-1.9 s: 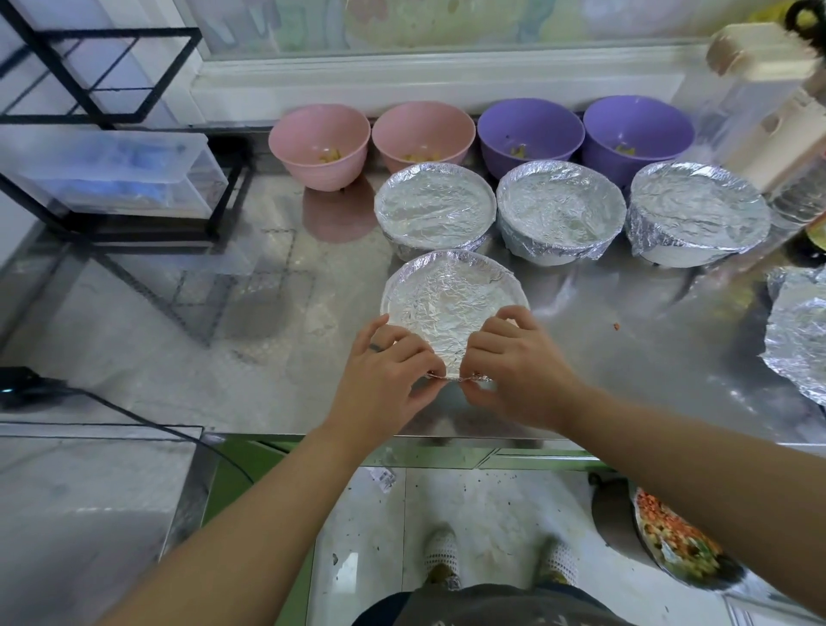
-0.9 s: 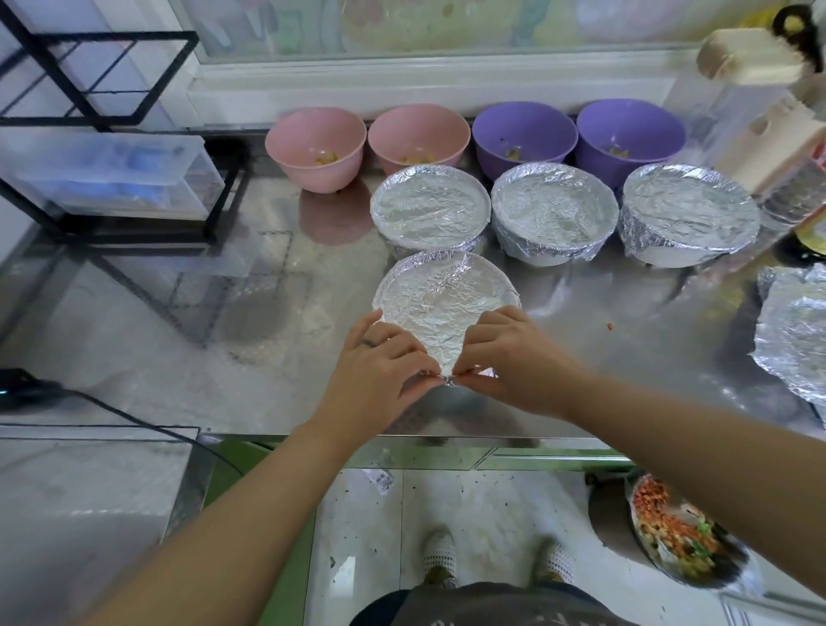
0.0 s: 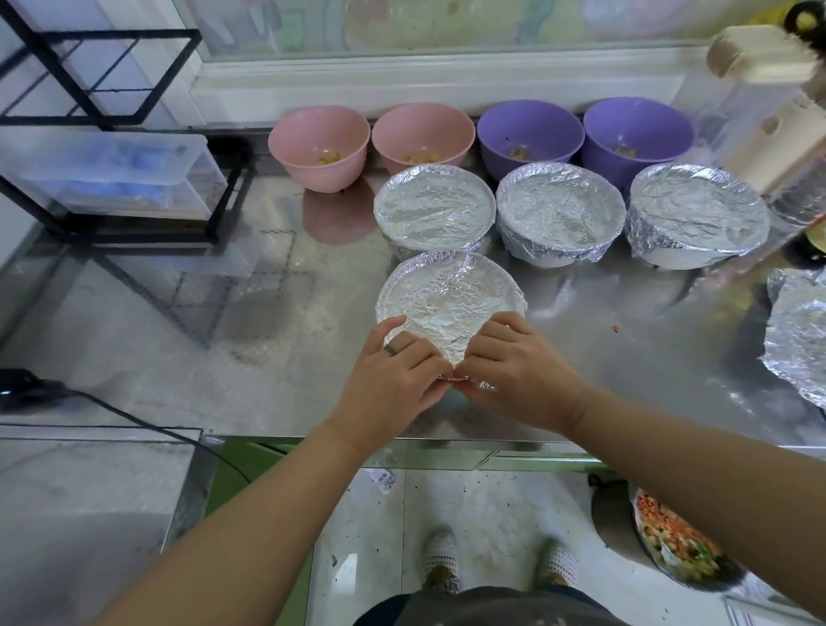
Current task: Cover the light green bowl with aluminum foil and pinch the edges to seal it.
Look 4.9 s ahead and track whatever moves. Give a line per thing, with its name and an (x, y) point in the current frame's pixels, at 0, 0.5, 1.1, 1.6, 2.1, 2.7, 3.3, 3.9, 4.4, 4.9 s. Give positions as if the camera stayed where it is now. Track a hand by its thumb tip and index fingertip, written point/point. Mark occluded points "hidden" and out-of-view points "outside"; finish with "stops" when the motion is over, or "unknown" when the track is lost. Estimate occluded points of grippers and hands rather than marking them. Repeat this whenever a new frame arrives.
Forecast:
left hand: (445, 369)/(439, 371) (435, 367)/(428, 370) (440, 369)/(431, 369) (443, 371)/(433, 371) (450, 384)/(436, 373) (444, 376)/(437, 378) (444, 375)/(434, 375) (442, 374)/(435, 373) (449, 377)/(435, 361) (458, 381)/(448, 376)
right hand: (456, 366)/(469, 375) (453, 383)/(460, 382) (467, 380)/(475, 382) (463, 372)/(477, 375) (460, 375)/(472, 380) (454, 380)/(469, 384) (463, 370)/(475, 376) (462, 374)/(474, 380) (452, 376)/(468, 380) (498, 375)/(493, 366)

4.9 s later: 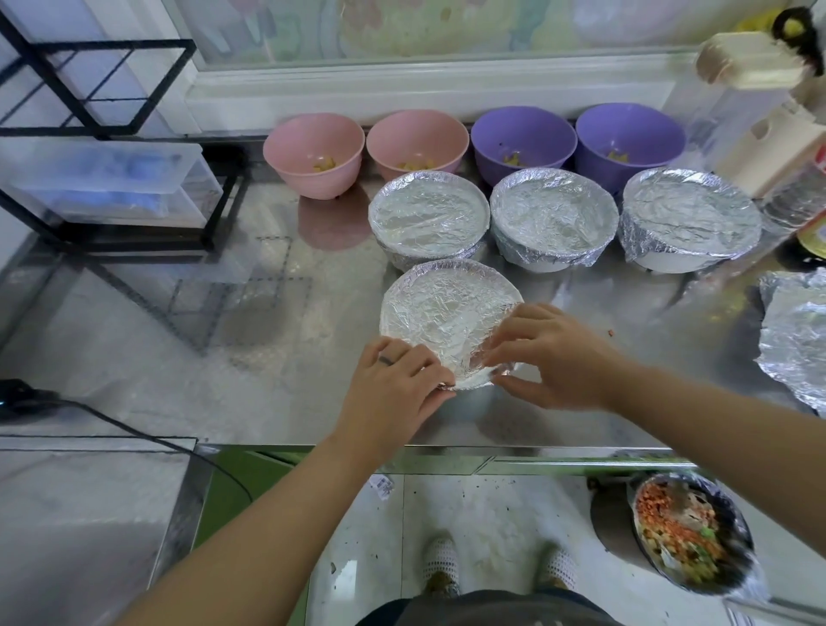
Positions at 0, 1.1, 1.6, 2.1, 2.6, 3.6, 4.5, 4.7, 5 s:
light green bowl with foil cover: (450, 323) (444, 322) (451, 315) (457, 321) (458, 321) (454, 323) (453, 339) (444, 341) (383, 354)
left hand: (453, 387)/(443, 382) (486, 377)/(476, 382) (478, 377)/(470, 383) (463, 380)/(460, 386) (466, 383)/(461, 387) (462, 387)/(450, 386) (411, 353)/(384, 325) (389, 367)/(383, 340) (327, 368)/(315, 346)
right hand: (493, 380)/(488, 372) (497, 368)/(495, 363) (496, 375)/(501, 380) (493, 388)/(490, 380) (481, 379)/(498, 380) (479, 382)/(489, 382) (526, 317)/(517, 313) (519, 330)/(503, 325) (458, 350)/(452, 344)

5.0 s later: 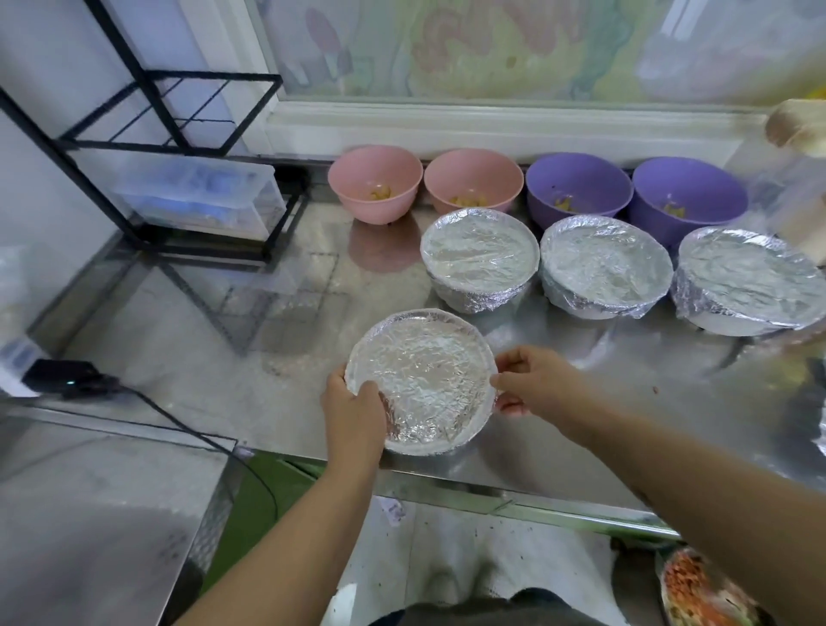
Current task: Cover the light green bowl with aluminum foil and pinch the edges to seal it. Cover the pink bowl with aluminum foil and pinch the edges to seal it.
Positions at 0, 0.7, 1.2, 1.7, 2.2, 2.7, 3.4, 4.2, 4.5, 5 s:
light green bowl with foil cover: (422, 382) (348, 261) stops
pink bowl with food cubes: (376, 183) (376, 183) (376, 183) (373, 177) (367, 105) (535, 261) (599, 391) (605, 398) stops
aluminum foil sheet: outside outside outside outside outside outside outside outside outside (670, 302)
left hand: (365, 388)/(356, 365) (319, 281)/(316, 272) (315, 277)/(321, 263) (315, 275)/(322, 264) (283, 173)/(277, 166) (465, 262)/(472, 256) (544, 384)/(534, 364) (769, 427)/(786, 428) (820, 406)/outside (707, 271)/(667, 282)
right hand: (494, 386)/(490, 379) (383, 262)/(392, 265) (400, 194)/(399, 190) (400, 202)/(391, 199) (423, 150)/(407, 154) (627, 285)/(596, 288) (672, 410)/(640, 398) outside outside (731, 419)/(719, 347)

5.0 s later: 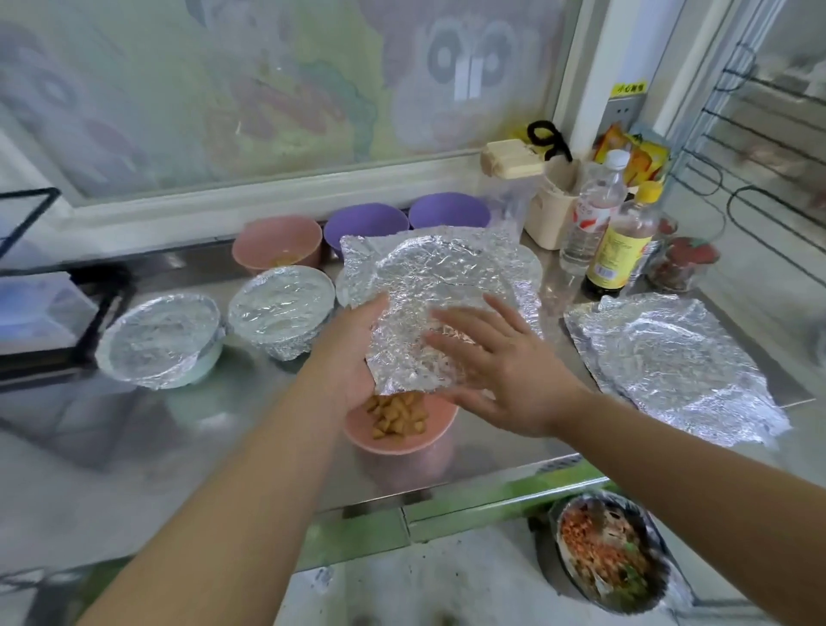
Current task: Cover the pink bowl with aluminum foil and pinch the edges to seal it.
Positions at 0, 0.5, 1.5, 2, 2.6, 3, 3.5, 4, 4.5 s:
aluminum foil sheet: (436, 307) (376, 390) (390, 389) stops
left hand: (397, 284)/(398, 296) (307, 376)/(321, 384) (318, 387)/(314, 390) (377, 392)/(364, 356) (392, 398)/(367, 356) (410, 404)/(368, 358) (414, 403)/(372, 354) (388, 370)/(380, 336) (364, 344)/(379, 341)
right hand: (440, 386)/(426, 336) (444, 352)/(436, 329) (452, 367)/(446, 341) (380, 378)/(381, 339) (385, 384)/(395, 338) (389, 372)/(400, 330) (395, 357)/(405, 321) (391, 374)/(386, 341) (389, 378)/(386, 341)

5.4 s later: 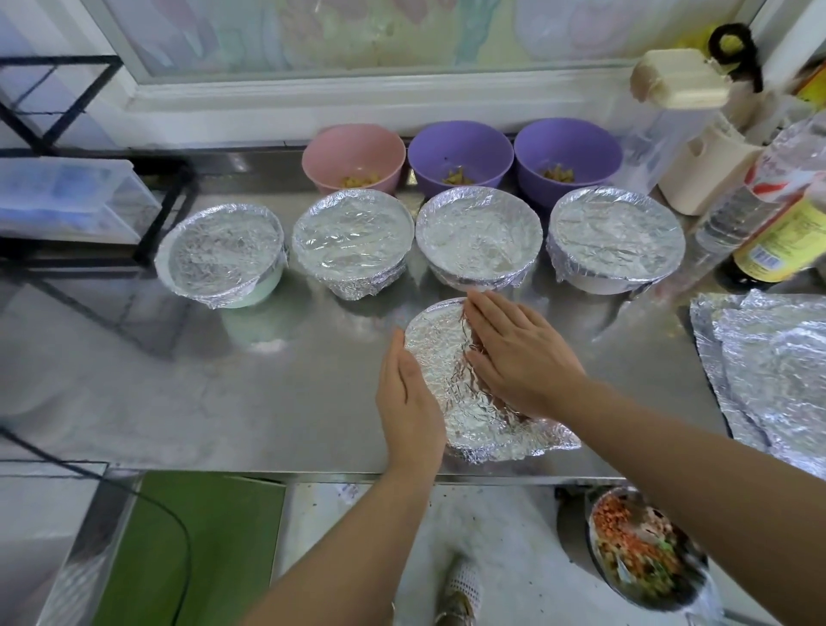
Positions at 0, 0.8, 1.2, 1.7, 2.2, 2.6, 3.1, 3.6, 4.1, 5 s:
left hand: (405, 356)/(399, 332) (474, 345)/(463, 299) (475, 345)/(461, 299) (508, 385)/(485, 316) (495, 451)/(474, 330) (495, 449)/(478, 337) (477, 472)/(473, 379) (462, 461)/(459, 445) (472, 444)/(472, 451) (460, 436)/(458, 436)
right hand: (468, 350)/(469, 298) (481, 336)/(494, 302) (534, 327)/(513, 319) (512, 327)/(524, 288) (502, 458)/(495, 320) (507, 459)/(497, 321) (504, 478)/(477, 367) (497, 438)/(502, 440) (492, 441)/(496, 444) (484, 438)/(495, 440)

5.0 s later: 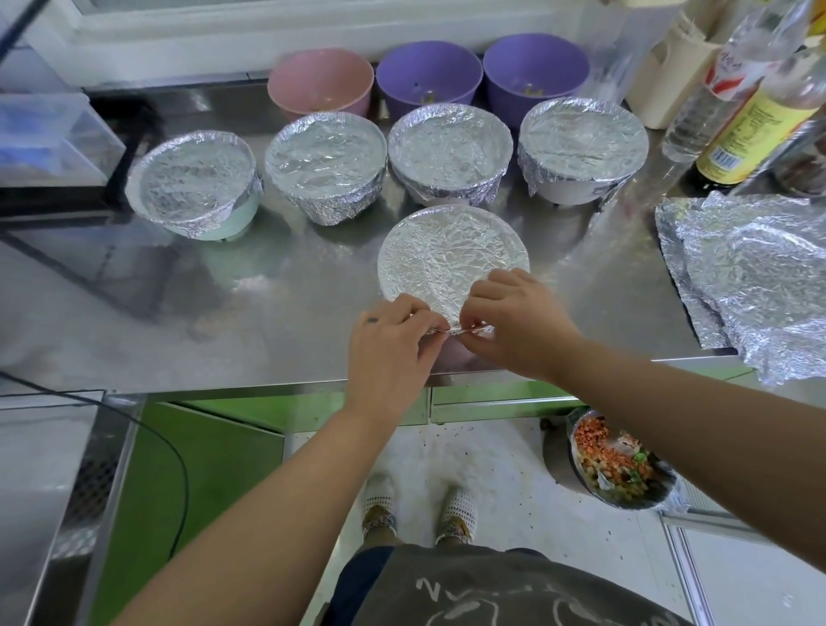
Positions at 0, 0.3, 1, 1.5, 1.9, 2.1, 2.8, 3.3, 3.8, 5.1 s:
pink bowl with food cubes: (453, 272) (453, 271) (446, 268) (445, 268) (445, 266) (443, 265) (440, 267) (440, 265) stops
aluminum foil sheet: (453, 268) (453, 267) (446, 264) (445, 264) (445, 263) (443, 262) (440, 263) (440, 261) stops
left hand: (441, 333)/(439, 333) (439, 330)/(437, 332) (424, 323)/(421, 324) (428, 322)/(423, 326) (427, 320)/(423, 325) (415, 317)/(409, 319) (424, 327)/(417, 326) (426, 324)/(418, 325) (428, 327)/(420, 324) (428, 317)/(425, 321)
right hand: (464, 333)/(473, 333) (456, 333)/(469, 334) (456, 323)/(462, 327) (448, 328)/(459, 330) (438, 315)/(458, 325) (433, 324)/(454, 321) (452, 321)/(456, 324) (445, 322)/(455, 323) (439, 329)/(445, 324) (438, 329)/(447, 328)

